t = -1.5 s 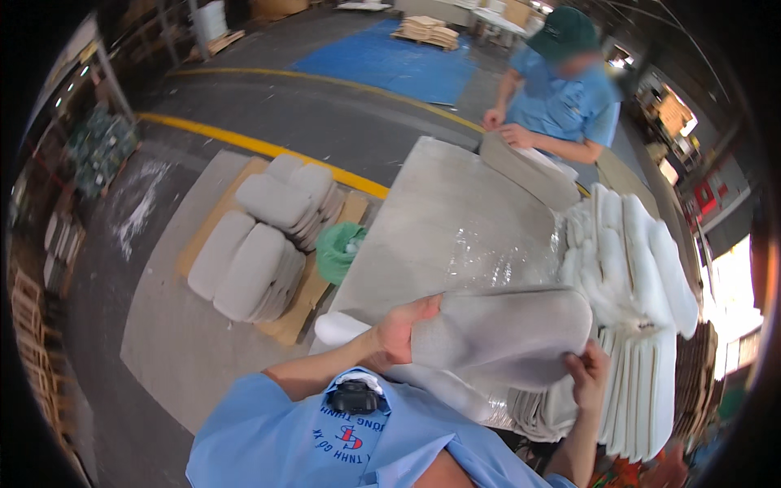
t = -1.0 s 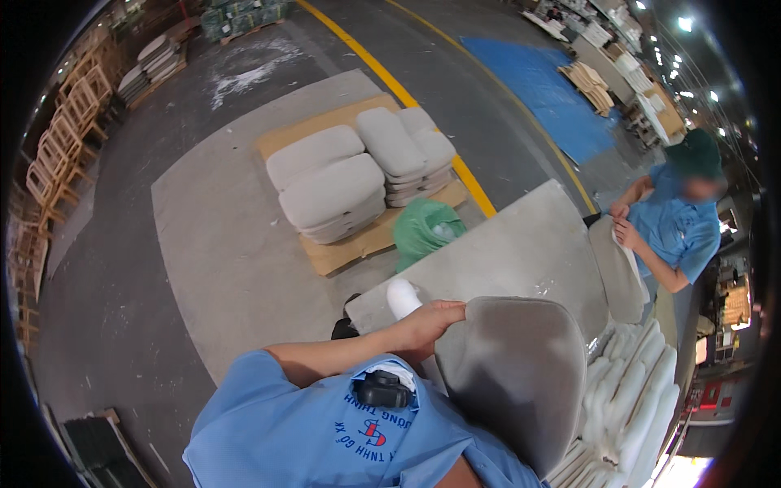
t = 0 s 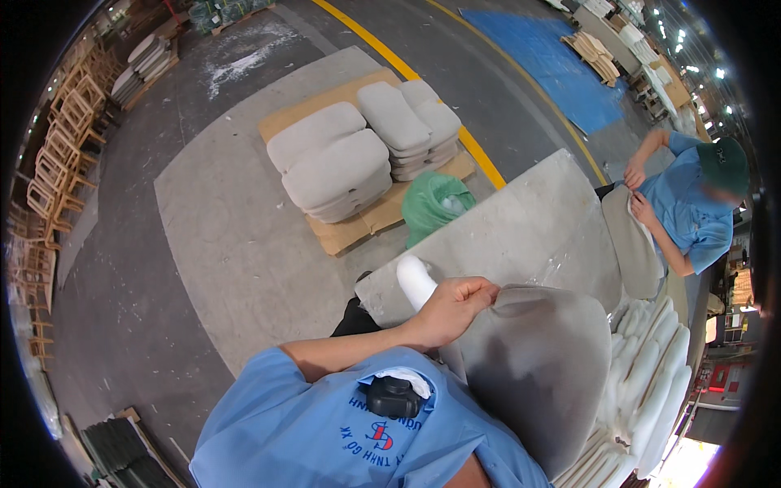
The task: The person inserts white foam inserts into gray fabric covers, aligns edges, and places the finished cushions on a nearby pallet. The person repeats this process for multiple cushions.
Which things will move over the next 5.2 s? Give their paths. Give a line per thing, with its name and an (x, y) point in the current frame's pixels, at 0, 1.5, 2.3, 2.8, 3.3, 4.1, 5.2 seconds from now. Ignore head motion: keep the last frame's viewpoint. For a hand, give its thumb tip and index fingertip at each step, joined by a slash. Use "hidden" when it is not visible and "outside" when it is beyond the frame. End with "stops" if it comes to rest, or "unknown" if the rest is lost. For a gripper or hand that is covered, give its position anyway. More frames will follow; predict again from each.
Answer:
gray fabric cushion cover: (537, 366) (469, 315) (429, 313) (420, 320) (466, 319) (426, 303) (423, 344)
left hand: (490, 292)/(495, 299) (395, 269)/(404, 269) (386, 278)/(400, 252) (387, 271)/(404, 262) (403, 278)/(412, 275) (403, 207)/(416, 212) (427, 368)/(442, 369)
right hand: (507, 328)/(501, 319) (454, 263)/(449, 262) (469, 260)/(464, 256) (462, 421)/(499, 396) (517, 399)/(526, 400) (442, 391)/(452, 396) (434, 383)/(443, 339)

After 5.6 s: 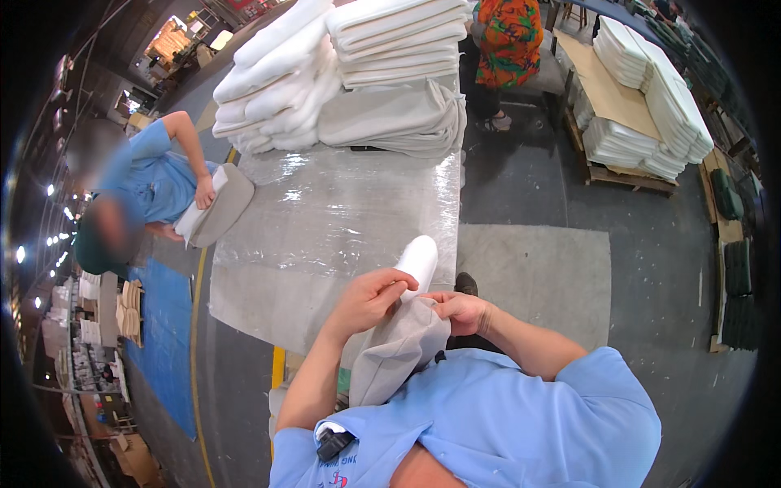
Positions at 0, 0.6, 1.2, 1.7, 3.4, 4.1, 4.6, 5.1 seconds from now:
gray fabric cushion cover: (397, 348) (395, 355) (402, 364) (399, 358) (381, 357) (380, 354) (380, 328) (393, 298)
white foam insert: (416, 265) (416, 265) (416, 265) (416, 265) (416, 265) (416, 265) (418, 252) (419, 239)
left hand: (398, 285)/(405, 290) (415, 302)/(414, 297) (417, 315)/(412, 312) (412, 316)/(414, 315) (423, 310)/(415, 305) (419, 317)/(406, 309) (422, 275)/(426, 262) (426, 249)/(427, 246)
right hand: (426, 308)/(401, 306) (413, 327)/(423, 311) (442, 310)/(415, 294) (433, 327)/(409, 330) (427, 315)/(427, 317) (430, 314)/(433, 311) (428, 275)/(422, 273) (430, 249)/(426, 254)

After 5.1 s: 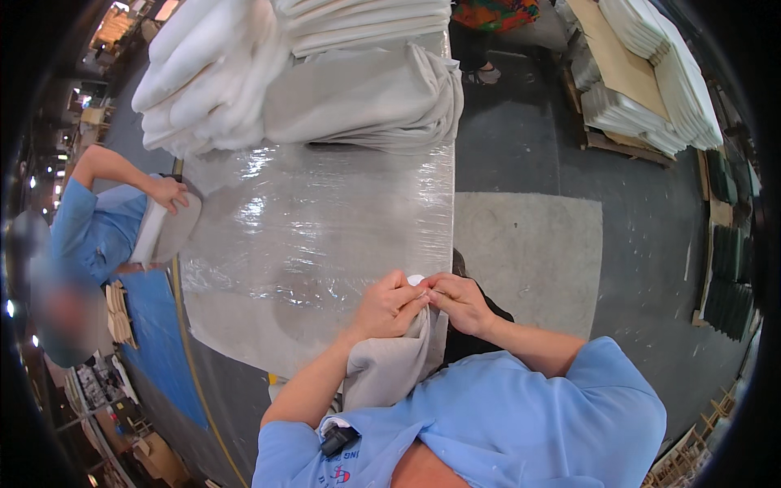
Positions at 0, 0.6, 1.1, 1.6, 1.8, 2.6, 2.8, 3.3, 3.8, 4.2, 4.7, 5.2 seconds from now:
gray fabric cushion cover: (390, 360) (401, 345) (420, 360) (416, 358) (419, 357) (430, 361) (420, 367) (421, 366) (421, 362) (408, 376) (405, 383) (404, 375)
white foam insert: (415, 282) hidden hidden hidden hidden hidden (419, 335) (416, 335) (419, 333) (403, 350) (400, 365) (400, 363)
left hand: (425, 301)/(425, 293) (427, 279)/(429, 283) (464, 299)/(463, 296) (456, 295)/(447, 292) (462, 292)/(453, 291) (451, 278)/(447, 282) (408, 334)/(405, 338) (386, 360)/(384, 363) (368, 360)/(368, 362) (365, 362)/(365, 361) (363, 368)/(361, 366) (365, 360)/(368, 363)
right hand: (428, 294)/(423, 294) (430, 287)/(435, 297) (468, 298)/(462, 308) (460, 278)/(439, 286) (462, 271)/(442, 282) (453, 271)/(432, 279) (454, 269)/(431, 280) (449, 271)/(432, 283) (453, 270)/(440, 282) (409, 241)/(407, 248) (380, 363)/(378, 356) (385, 359)/(379, 345)

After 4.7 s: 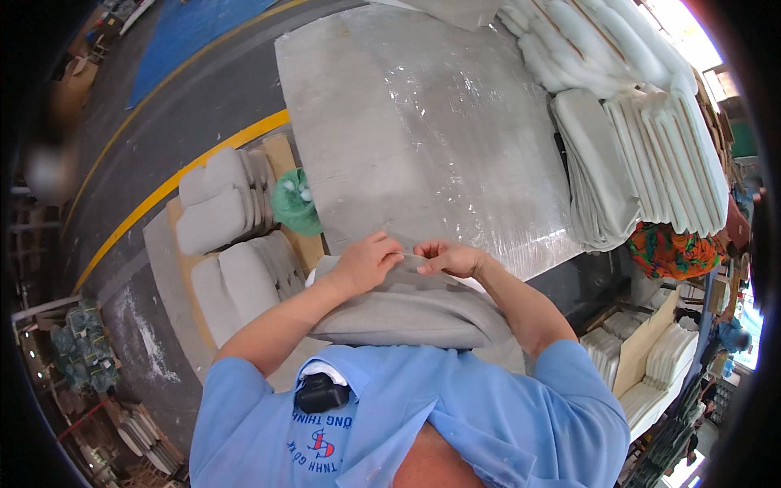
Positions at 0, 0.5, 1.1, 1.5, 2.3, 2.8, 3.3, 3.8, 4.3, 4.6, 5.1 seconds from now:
gray fabric cushion cover: (409, 307) (413, 301) (396, 294) (382, 289) (450, 273) (427, 285) (424, 306) (436, 318) (450, 322) (445, 325) (443, 325)
white foam insert: (415, 290) (414, 289) (396, 290) (378, 286) (454, 268) (430, 284) (429, 298) (441, 306) (455, 310) (449, 313) (449, 316)
left hand: (401, 257)/(398, 253) (401, 253)/(391, 256) (334, 258)/(323, 260) (327, 284)/(328, 291) (473, 233)/(467, 227) (445, 271)/(439, 259) (474, 283)/(462, 287) (479, 285)/(469, 285) (484, 291)/(479, 291) (481, 297)/(473, 297) (477, 316)/(471, 317)
right hand: (417, 272)/(419, 265) (436, 277)/(435, 262) (446, 283)/(438, 254) (442, 321)/(423, 287) (425, 334)/(435, 303) (422, 334)/(412, 305) (515, 320)/(505, 316) (501, 316)/(489, 318) (501, 324)/(495, 320) (496, 334)/(487, 329) (499, 336)/(492, 334)

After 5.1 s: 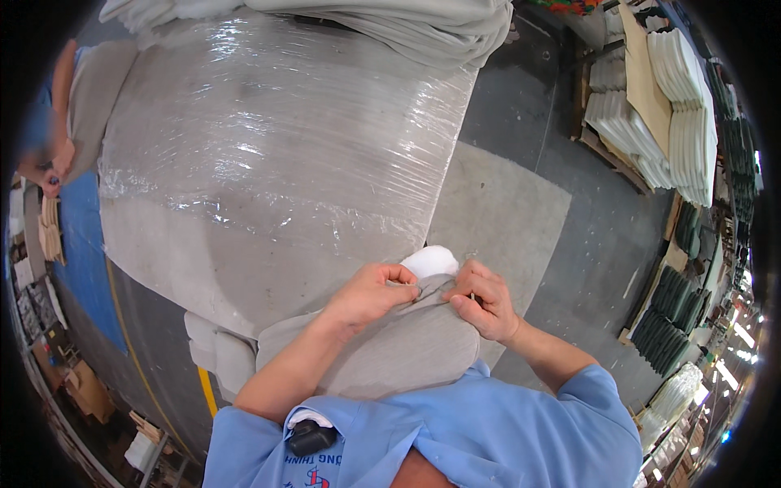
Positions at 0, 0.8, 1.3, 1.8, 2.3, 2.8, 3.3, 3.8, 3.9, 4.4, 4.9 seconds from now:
gray fabric cushion cover: (384, 348) (382, 350) (382, 352) (385, 342) (381, 332) (350, 316) (355, 314) (375, 312) (383, 311) (413, 318) (414, 316)
white foam insert: (382, 332) (379, 331) (379, 333) (380, 329) (381, 321) (356, 307) (360, 305) (373, 302) (381, 301) (404, 302) (408, 300)
left hand: (418, 291)/(418, 293) (414, 282)/(412, 283) (414, 285)/(412, 281) (412, 263)/(410, 268) (411, 262)/(406, 271) (388, 246)/(383, 260) (391, 235)/(387, 242) (380, 260)/(384, 269) (385, 260)/(385, 265) (392, 263)/(391, 260) (408, 250)/(409, 247)
right hand: (454, 302)/(449, 300) (450, 295)/(438, 282) (447, 293)/(440, 283) (449, 288)/(440, 278) (460, 266)/(459, 251) (405, 285)/(407, 256) (422, 280)/(418, 278) (458, 244)/(442, 251) (466, 237)/(444, 247) (453, 247)/(421, 255) (453, 260)/(426, 267)

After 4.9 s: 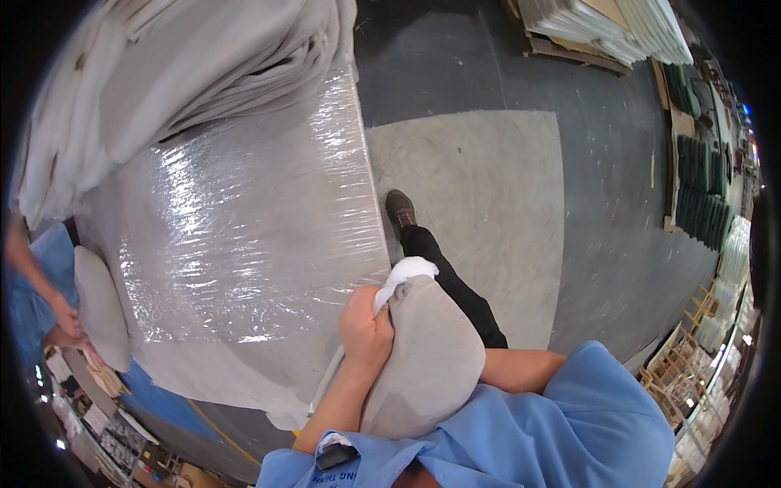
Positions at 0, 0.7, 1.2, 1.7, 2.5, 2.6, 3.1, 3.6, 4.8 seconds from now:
gray fabric cushion cover: (417, 357) (411, 362) (395, 357) (379, 358) (394, 354) (394, 353) (407, 366) (419, 373) (418, 377)
white foam insert: (406, 344) (404, 349) (394, 348) (378, 350) (393, 345) (393, 344) (398, 356) (405, 363) (400, 363)
left hand: (383, 300)/(382, 297) (384, 297)/(381, 306) (376, 275)/(373, 287) (357, 285)/(353, 295) (378, 275)/(367, 290) (380, 274)/(369, 289) (392, 297)/(383, 298) (411, 303)/(409, 304) (413, 314)/(416, 315)
right hand: (439, 280)/(417, 296) (429, 269)/(411, 286) (418, 277)/(405, 284) (418, 271)/(411, 274) (419, 272)/(412, 272) (418, 274)/(410, 272) (442, 252)/(435, 246) (436, 297)/(431, 291) (433, 277)/(427, 287)

